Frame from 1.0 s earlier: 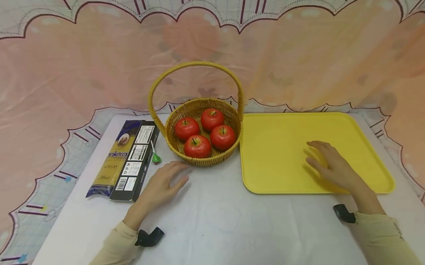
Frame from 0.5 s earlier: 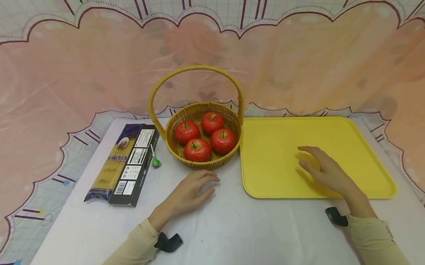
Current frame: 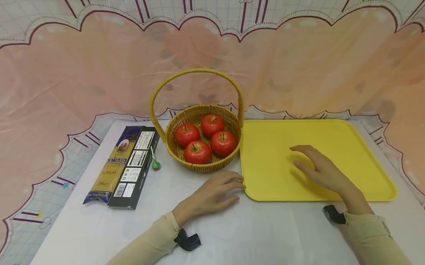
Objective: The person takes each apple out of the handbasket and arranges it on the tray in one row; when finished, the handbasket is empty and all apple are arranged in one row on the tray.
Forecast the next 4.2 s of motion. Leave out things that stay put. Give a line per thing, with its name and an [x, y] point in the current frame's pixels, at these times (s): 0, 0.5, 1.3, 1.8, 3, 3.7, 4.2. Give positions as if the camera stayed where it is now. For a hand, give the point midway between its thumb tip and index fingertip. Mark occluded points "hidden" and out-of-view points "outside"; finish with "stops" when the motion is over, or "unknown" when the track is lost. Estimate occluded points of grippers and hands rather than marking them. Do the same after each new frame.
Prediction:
left hand: [237, 193] [247, 199] [248, 202] stops
right hand: [288, 157] [272, 152] [246, 143] [229, 140] [210, 146] [210, 145] [210, 142]

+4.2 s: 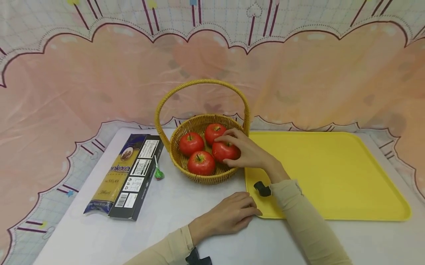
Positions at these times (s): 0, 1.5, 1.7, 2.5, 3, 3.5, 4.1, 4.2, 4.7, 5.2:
red apple: [226, 151] [240, 145] [241, 145] [250, 144] [254, 143] [260, 142] [264, 144] [265, 144] [267, 147] [267, 149]
right hand: [215, 152] [232, 144] [234, 144] [241, 141] [246, 140] [249, 141] [253, 142] [254, 142] [255, 145] [255, 147]

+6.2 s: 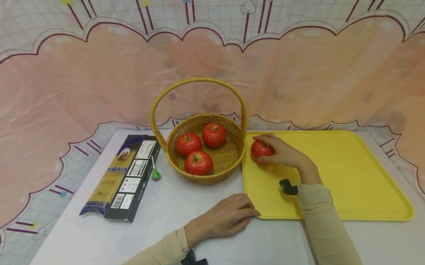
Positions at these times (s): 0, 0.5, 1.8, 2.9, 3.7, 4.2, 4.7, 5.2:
right hand: [251, 149] [251, 148] [245, 142] [211, 158] [191, 165] [187, 168] [188, 167] [192, 160]

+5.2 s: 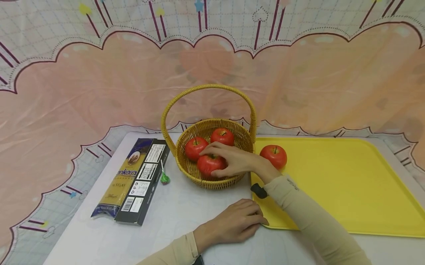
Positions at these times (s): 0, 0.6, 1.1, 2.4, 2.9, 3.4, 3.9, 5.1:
red apple: [212, 165] [217, 161] [222, 160] [241, 155] [248, 153] [255, 151] [269, 149] [289, 145]
right hand: [201, 165] [207, 161] [213, 160] [233, 155] [241, 153] [247, 151] [260, 148] [279, 142]

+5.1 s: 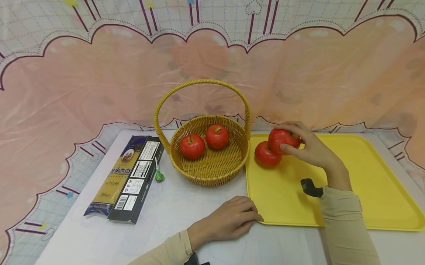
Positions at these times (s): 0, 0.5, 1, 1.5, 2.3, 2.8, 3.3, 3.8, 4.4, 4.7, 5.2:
red apple: [284, 141] [288, 141] [293, 142] [295, 146] [295, 150] stops
right hand: [273, 138] [277, 139] [281, 140] [283, 143] [282, 147] [282, 145] [281, 144] [279, 140] [267, 141] [264, 142] [249, 144]

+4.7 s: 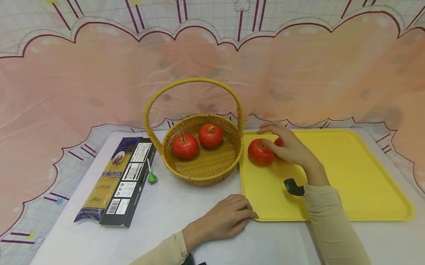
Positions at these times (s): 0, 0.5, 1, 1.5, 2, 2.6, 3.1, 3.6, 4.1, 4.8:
right hand: [257, 140] [242, 142] [224, 144] [211, 148] [206, 143] [200, 139] [197, 138] [197, 139] [197, 142] [198, 144]

